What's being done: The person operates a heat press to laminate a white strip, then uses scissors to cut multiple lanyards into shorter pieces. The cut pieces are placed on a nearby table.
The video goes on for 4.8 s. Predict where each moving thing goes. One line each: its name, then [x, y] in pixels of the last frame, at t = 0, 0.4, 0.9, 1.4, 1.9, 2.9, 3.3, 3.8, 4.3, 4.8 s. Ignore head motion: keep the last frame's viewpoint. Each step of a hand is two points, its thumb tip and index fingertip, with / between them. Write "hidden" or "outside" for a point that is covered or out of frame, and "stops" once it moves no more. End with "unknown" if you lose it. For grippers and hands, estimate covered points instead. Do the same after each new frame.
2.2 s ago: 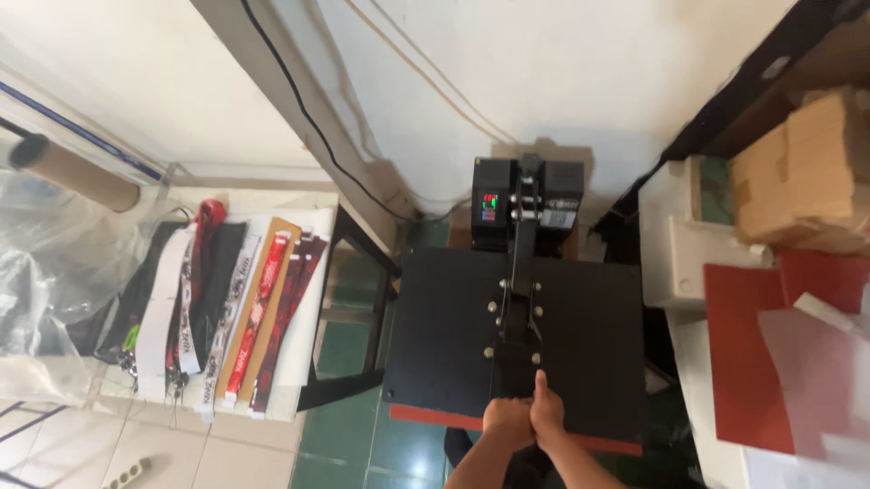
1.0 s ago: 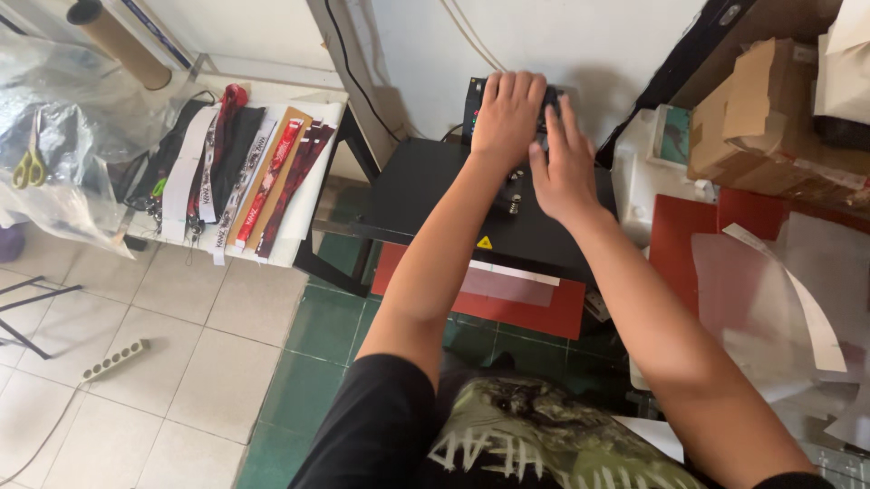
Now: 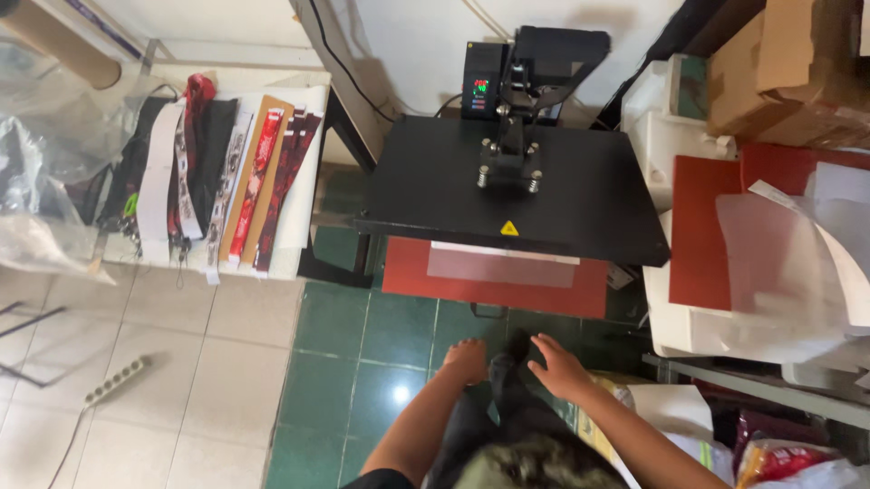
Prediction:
red sliding heat press tray: [495, 272] [495, 272] [496, 283] [494, 301] stops
left hand: [488, 366]/[481, 345] [494, 358]/[493, 320] [509, 392]/[496, 348] [335, 313]/[306, 307] outside [676, 421]/[680, 408] [324, 317]/[322, 306] [414, 426]/[423, 407] [334, 390]/[327, 387] [409, 347]/[393, 311]
right hand: [523, 359]/[528, 329] [511, 399]/[515, 372] [537, 440]/[547, 414] [599, 458]/[617, 452] [567, 461]/[574, 433] [531, 359]/[540, 318] [663, 329]/[666, 312] [444, 319]/[436, 321] [584, 322]/[585, 325] [425, 338]/[427, 322]

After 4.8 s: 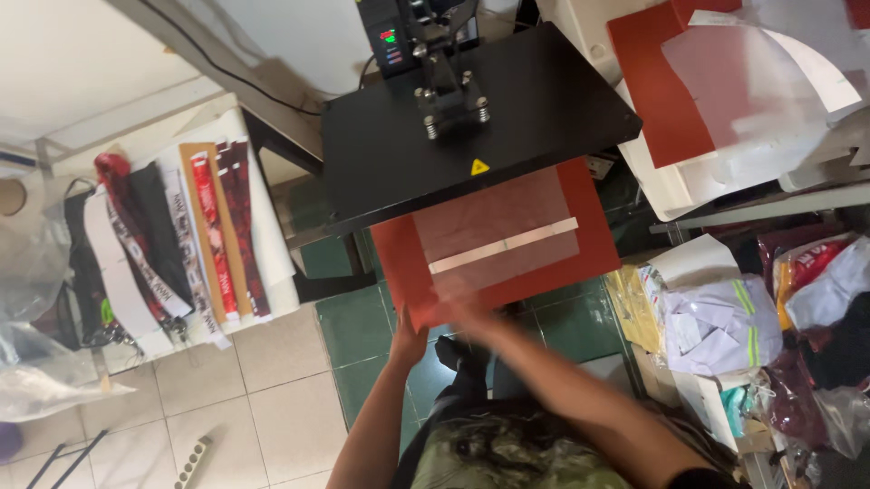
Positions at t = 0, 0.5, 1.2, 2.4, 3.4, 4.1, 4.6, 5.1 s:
white paper strip: [504, 244] [504, 244] [501, 247] [376, 321] outside [112, 263] [128, 264] [128, 264]
left hand: [431, 315]/[402, 290] [423, 364]/[401, 357] [457, 324]/[440, 318] [386, 333]/[367, 317] outside [155, 332]/[135, 335] [180, 357]/[150, 355] [254, 354]/[232, 349]
right hand: [441, 300]/[437, 286] [520, 248]/[527, 237] [565, 231]/[568, 224] [377, 302]/[372, 281] [278, 254]/[282, 252] [248, 274]/[256, 267] [281, 371]/[294, 323] [411, 354]/[435, 316]

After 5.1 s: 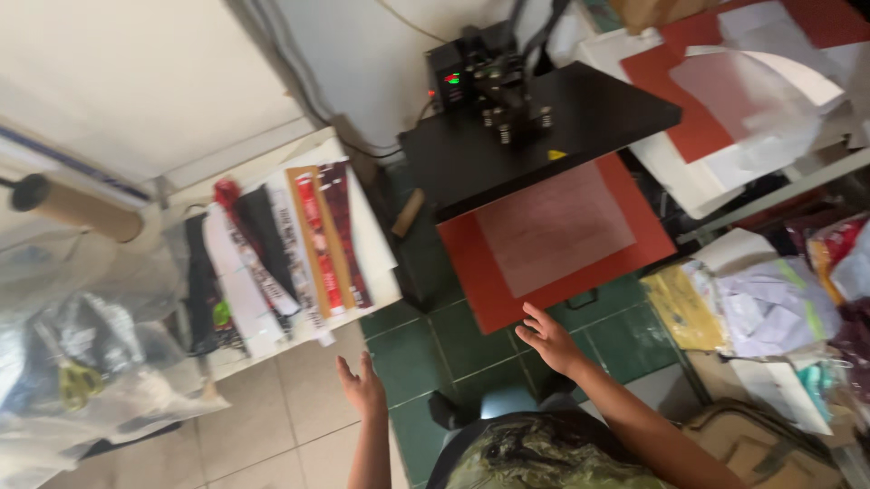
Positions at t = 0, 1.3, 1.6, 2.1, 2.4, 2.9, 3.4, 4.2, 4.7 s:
translucent protective sheet: [556, 228] [556, 228] [556, 228] [565, 237] [564, 240] [563, 238] [605, 190] [727, 161] outside
left hand: [360, 348]/[333, 350] [536, 230]/[522, 239] [467, 298]/[454, 311] [513, 292]/[502, 298] [509, 294]/[504, 300] [522, 286]/[512, 292] [588, 243]/[576, 250] [779, 97]/[773, 91] outside
right hand: [516, 326]/[524, 300] [687, 289]/[685, 287] [654, 262]/[653, 267] [620, 238]/[633, 243] [613, 243]/[625, 246] [610, 241]/[615, 246] [604, 248]/[610, 235] [763, 153]/[777, 163] [818, 123]/[822, 144]

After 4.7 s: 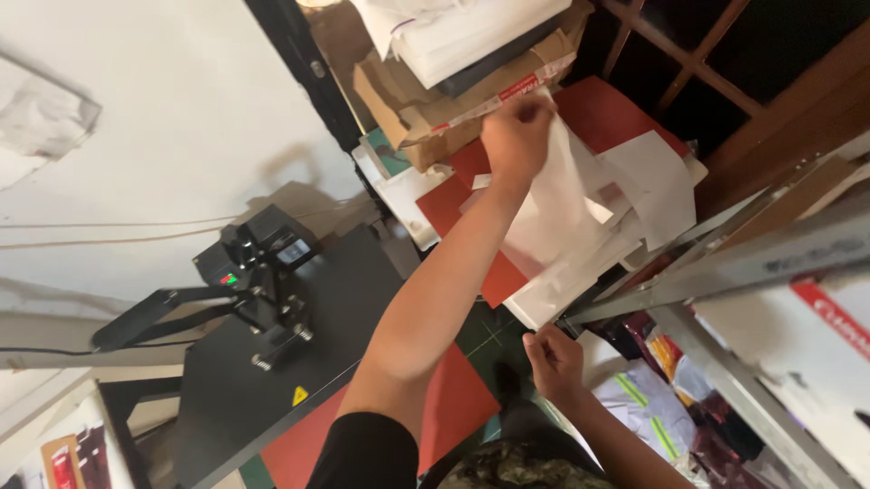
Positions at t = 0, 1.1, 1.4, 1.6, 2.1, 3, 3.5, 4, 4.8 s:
translucent protective sheet: [560, 190] [528, 216] [528, 216] [528, 216] [528, 216] hidden hidden hidden hidden
left hand: [546, 108]/[543, 105] [496, 263]/[492, 266] [505, 267]/[497, 267] [499, 293]/[492, 287] outside outside outside outside outside
right hand: [529, 335]/[541, 355] [553, 340]/[558, 342] [536, 324]/[550, 303] [519, 310]/[534, 281] [385, 382]/[380, 352] outside outside outside outside

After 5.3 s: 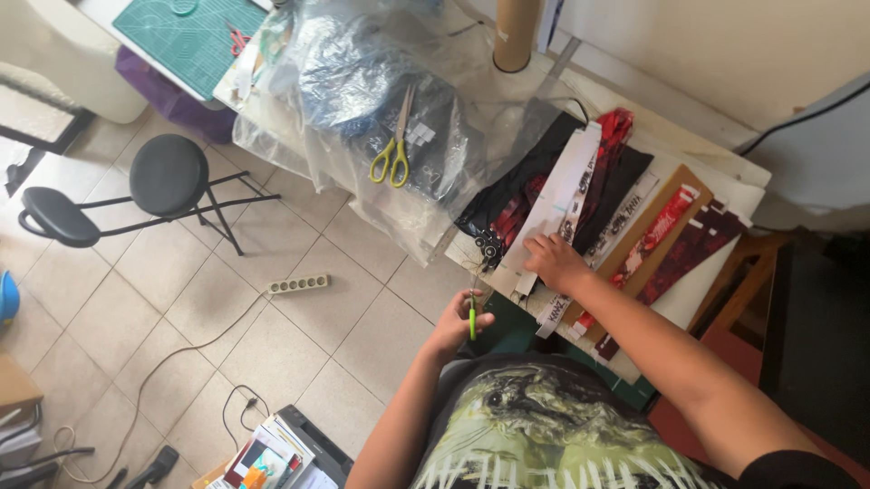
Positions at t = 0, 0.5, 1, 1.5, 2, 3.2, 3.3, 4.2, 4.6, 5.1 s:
white paper strip: [557, 211] [587, 159] [633, 187] [651, 235] [663, 264] [708, 269] [708, 269] [709, 274] [696, 267] [663, 261]
bright green scissors: [472, 312] [485, 276] [563, 247] [564, 281] [574, 292] [593, 346] [596, 346] [608, 341] [606, 336] [587, 260]
left hand: [491, 319]/[482, 291] [504, 281]/[495, 255] [600, 251]/[564, 223] [598, 295]/[588, 257] [613, 313]/[586, 283] [600, 379]/[603, 358] [603, 380]/[603, 358] [610, 370]/[606, 350] [594, 357]/[591, 342] [627, 278]/[590, 256]
right hand: [537, 265]/[531, 267] [568, 182]/[581, 155] [613, 209]/[652, 177] [629, 266]/[626, 250] [661, 293]/[654, 274] [749, 273]/[734, 263] [748, 274]/[733, 266] [709, 284]/[708, 257] [697, 280]/[695, 261] [673, 272]/[673, 259]

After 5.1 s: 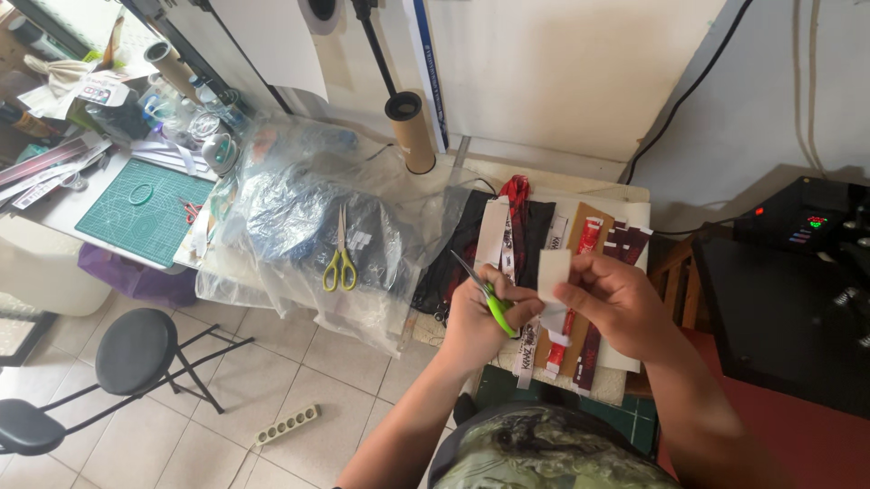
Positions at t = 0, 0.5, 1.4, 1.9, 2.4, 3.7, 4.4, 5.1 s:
white paper strip: [553, 283] [535, 271] [520, 283] [535, 269] [516, 281] [502, 238] [408, 228] [372, 277]
bright green scissors: [491, 299] [479, 309] [476, 285] [480, 306] [340, 263] [470, 255] [379, 241] [396, 294]
short red printed lanyard: hidden hidden hidden hidden hidden [501, 292] [514, 305] [513, 298]
left hand: [535, 304]/[500, 297] [519, 299]/[491, 302] [512, 294]/[492, 286] [514, 302]/[496, 278] [354, 251]/[342, 248] [503, 259]/[491, 249] [400, 225]/[385, 225] [393, 280]/[403, 282]
right hand: [564, 288]/[563, 278] [530, 303]/[558, 283] [559, 279]/[555, 270] [537, 301]/[534, 292] [517, 299]/[518, 279] [521, 297]/[523, 286] [527, 310]/[526, 306] [535, 300]/[531, 297]

